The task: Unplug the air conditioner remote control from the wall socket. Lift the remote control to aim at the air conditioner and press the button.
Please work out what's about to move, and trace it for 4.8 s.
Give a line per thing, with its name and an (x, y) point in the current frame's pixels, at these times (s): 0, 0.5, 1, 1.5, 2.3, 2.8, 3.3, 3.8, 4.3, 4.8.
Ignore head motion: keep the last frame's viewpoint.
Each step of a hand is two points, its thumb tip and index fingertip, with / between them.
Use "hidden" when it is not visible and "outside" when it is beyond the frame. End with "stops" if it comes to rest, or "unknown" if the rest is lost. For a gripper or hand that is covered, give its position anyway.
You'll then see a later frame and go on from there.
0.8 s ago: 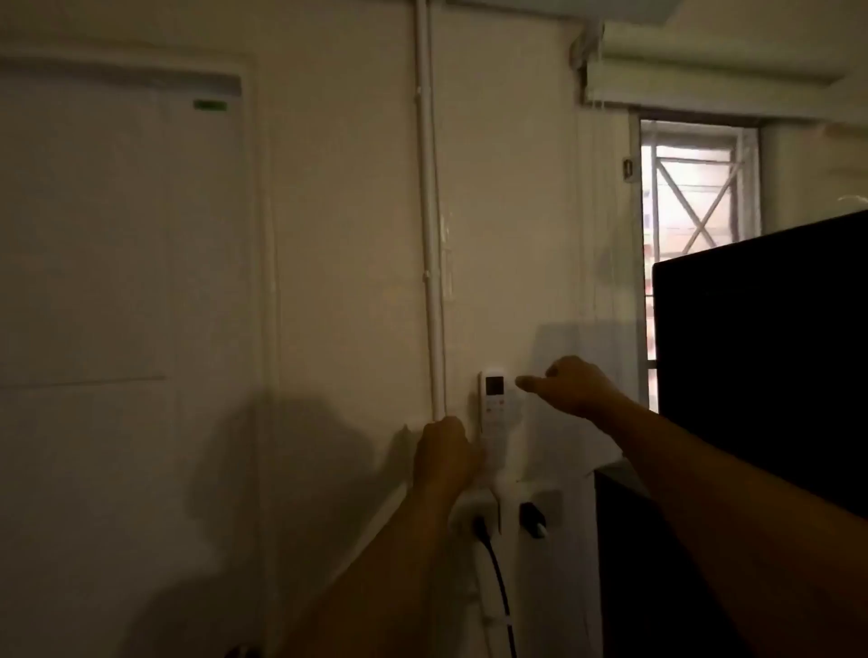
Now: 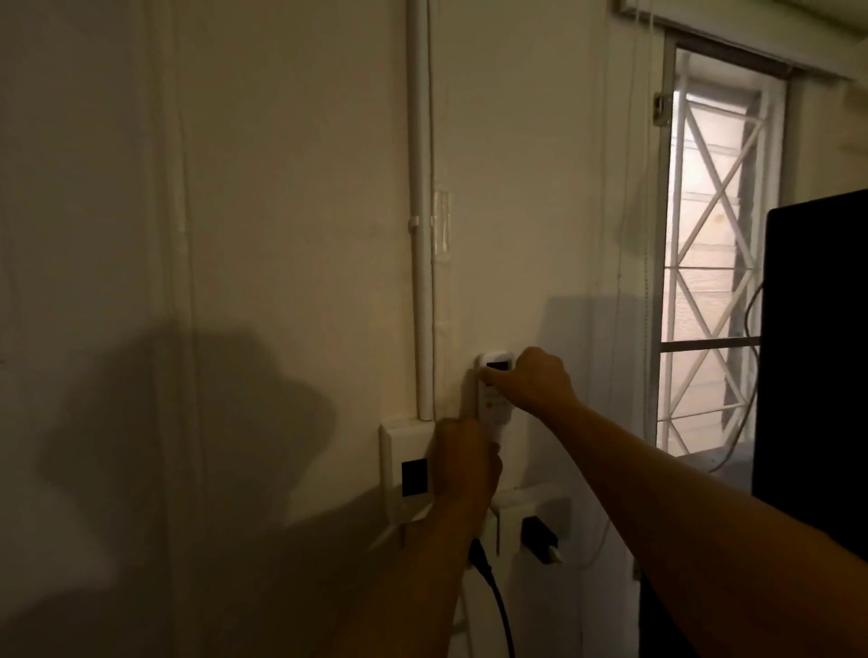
white air conditioner remote control: (495, 403) (495, 400) (534, 305) (524, 272) (672, 30) outside outside outside outside outside
left hand: (490, 442)/(479, 452) (482, 441)/(475, 449) (530, 315)/(528, 324) (530, 292)/(513, 287) (682, 48)/(652, 59) (719, 13)/(691, 19) (722, 11)/(696, 15) outside outside outside
right hand: (477, 368)/(510, 376) (468, 373)/(505, 370) (505, 261)/(542, 260) (543, 301)/(534, 290) outside/(683, 20) outside outside outside outside outside

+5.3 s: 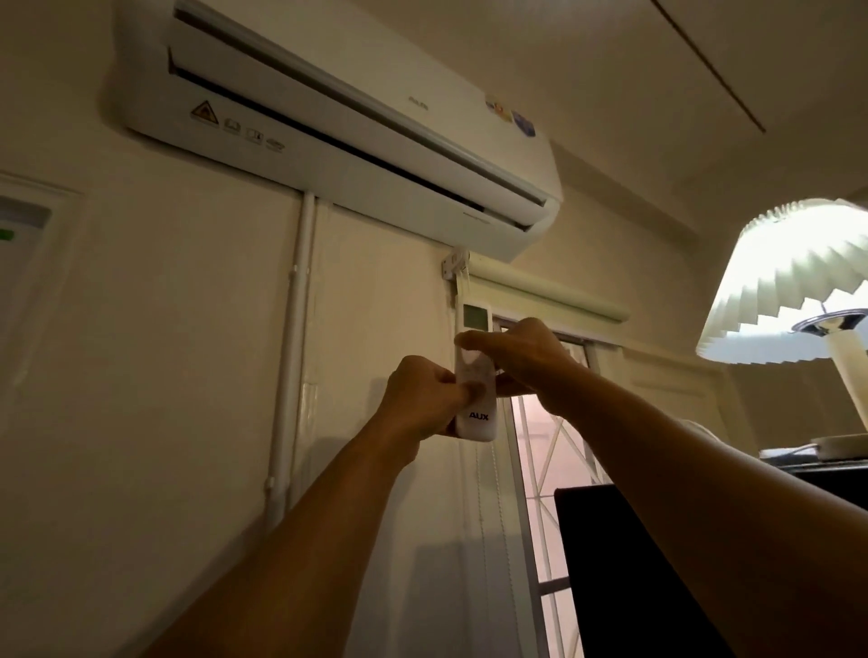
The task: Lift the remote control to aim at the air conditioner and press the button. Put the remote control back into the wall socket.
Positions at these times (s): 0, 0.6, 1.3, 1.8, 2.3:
white air conditioner remote control: (476, 369) (369, 485) outside outside outside
left hand: (482, 385)/(469, 388) (352, 542)/(355, 528) outside outside outside
right hand: (457, 338)/(480, 353) (341, 475)/(378, 467) outside/(360, 652) outside outside

